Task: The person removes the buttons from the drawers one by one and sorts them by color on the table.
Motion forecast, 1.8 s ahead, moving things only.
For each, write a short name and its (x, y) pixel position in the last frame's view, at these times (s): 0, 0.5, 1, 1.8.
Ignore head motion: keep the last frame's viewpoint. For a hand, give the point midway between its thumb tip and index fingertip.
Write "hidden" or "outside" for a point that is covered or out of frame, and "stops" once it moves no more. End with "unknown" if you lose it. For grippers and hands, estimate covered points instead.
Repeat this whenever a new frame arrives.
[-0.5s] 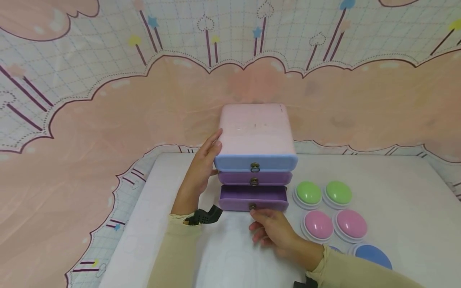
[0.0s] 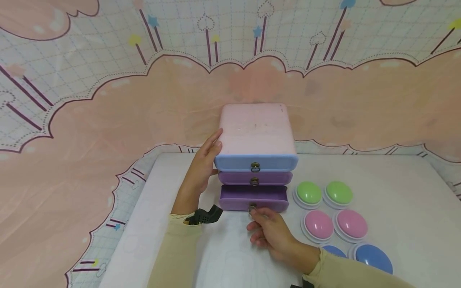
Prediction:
right hand: (245, 213) (245, 209) (246, 203) (246, 198)

